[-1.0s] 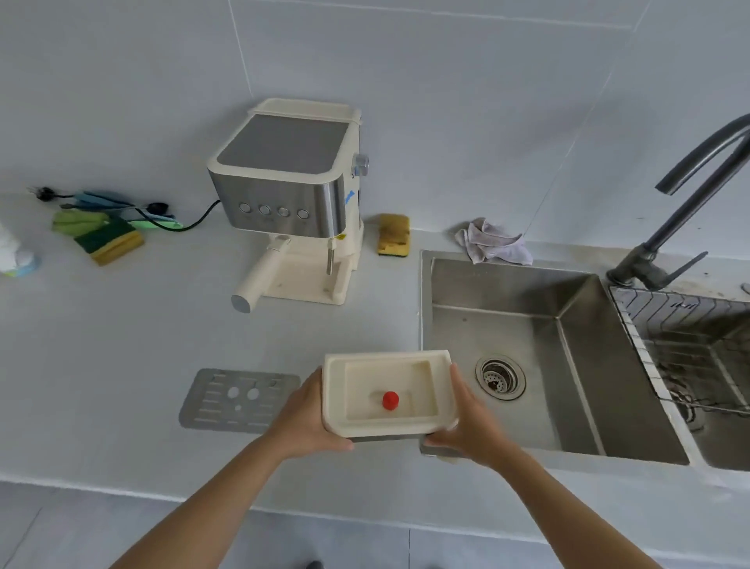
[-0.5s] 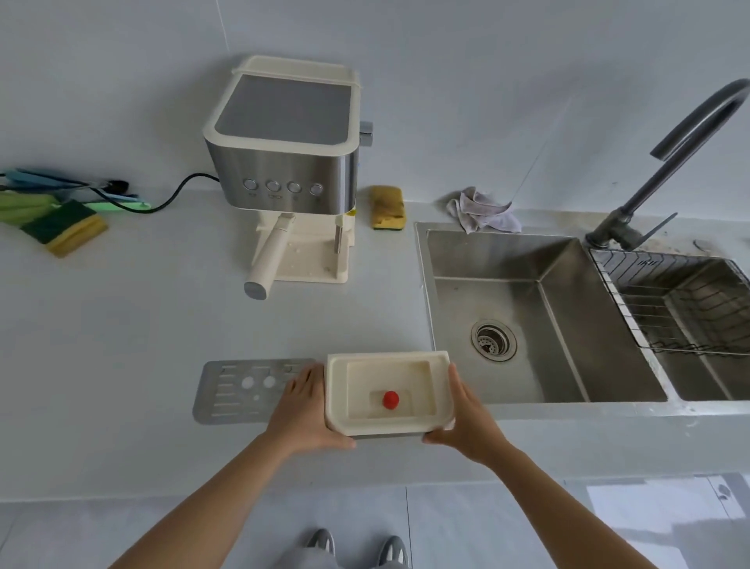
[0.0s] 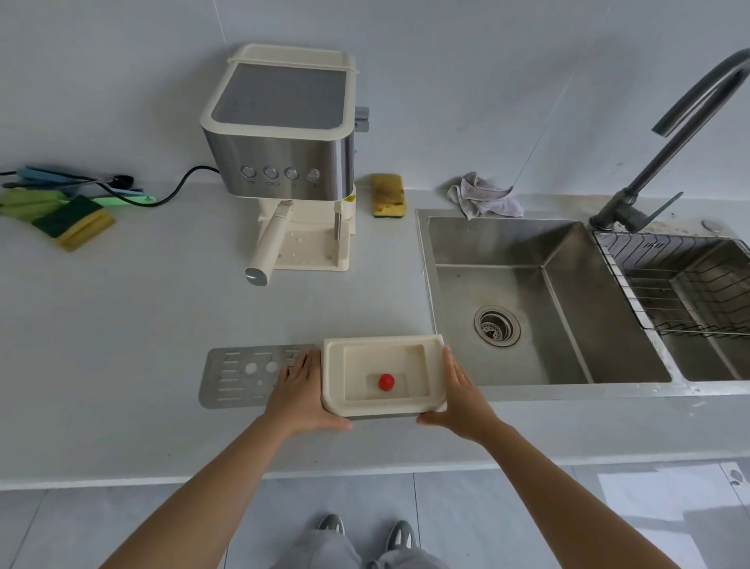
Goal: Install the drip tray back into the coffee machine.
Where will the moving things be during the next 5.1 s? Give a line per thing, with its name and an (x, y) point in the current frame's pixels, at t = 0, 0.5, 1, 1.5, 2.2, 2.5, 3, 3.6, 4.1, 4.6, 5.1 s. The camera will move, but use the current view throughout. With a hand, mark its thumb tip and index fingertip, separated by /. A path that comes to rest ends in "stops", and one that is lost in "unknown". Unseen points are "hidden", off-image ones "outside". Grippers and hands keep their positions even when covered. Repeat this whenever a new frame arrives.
slotted metal drip tray grate: (260, 375) (260, 375) (257, 376) (260, 377) (254, 361) (320, 345) (386, 372) (386, 371) (387, 372) (387, 372) (382, 367)
left hand: (354, 425)/(324, 348) (273, 408)/(251, 337) (223, 408)/(228, 343) (224, 406)/(233, 343) (210, 370)/(202, 360) (273, 342)/(253, 346) (343, 368)/(324, 373) (344, 364)/(327, 366) (343, 365)/(324, 369) (362, 427)/(334, 355) (357, 414)/(324, 343)
right hand: (412, 420)/(446, 341) (348, 370)/(364, 302) (284, 399)/(291, 340) (285, 404)/(293, 339) (293, 357)/(294, 333) (356, 336)/(368, 310) (414, 364)/(433, 339) (413, 359)/(429, 338) (415, 351)/(428, 332) (417, 420)/(440, 343) (412, 408)/(431, 335)

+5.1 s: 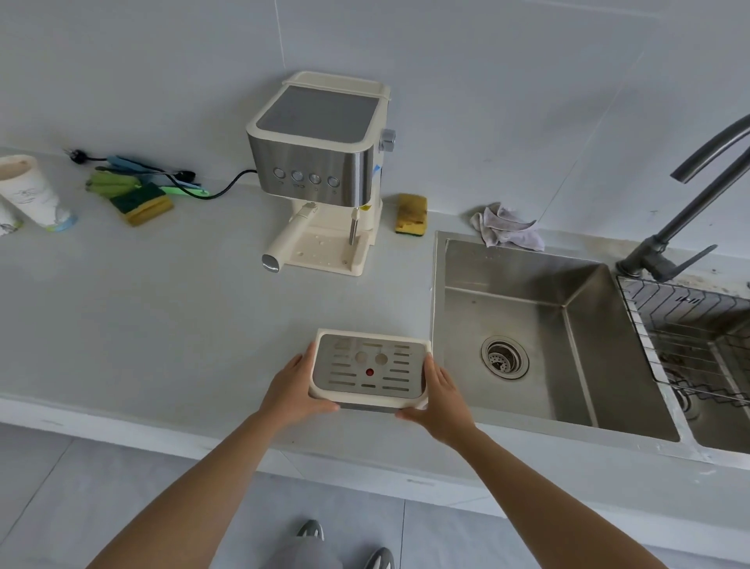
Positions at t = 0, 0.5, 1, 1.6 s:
cream plastic drip tray: (370, 371) (324, 301) (318, 266) (327, 255)
slotted metal drip tray grate: (370, 366) (324, 297) (317, 261) (327, 250)
left hand: (339, 406)/(322, 335) (294, 330)/(283, 272) (289, 283)/(277, 237) (298, 268)/(286, 225)
right hand: (392, 410)/(423, 345) (340, 336)/(368, 284) (328, 294)/(356, 251) (338, 280)/(359, 251)

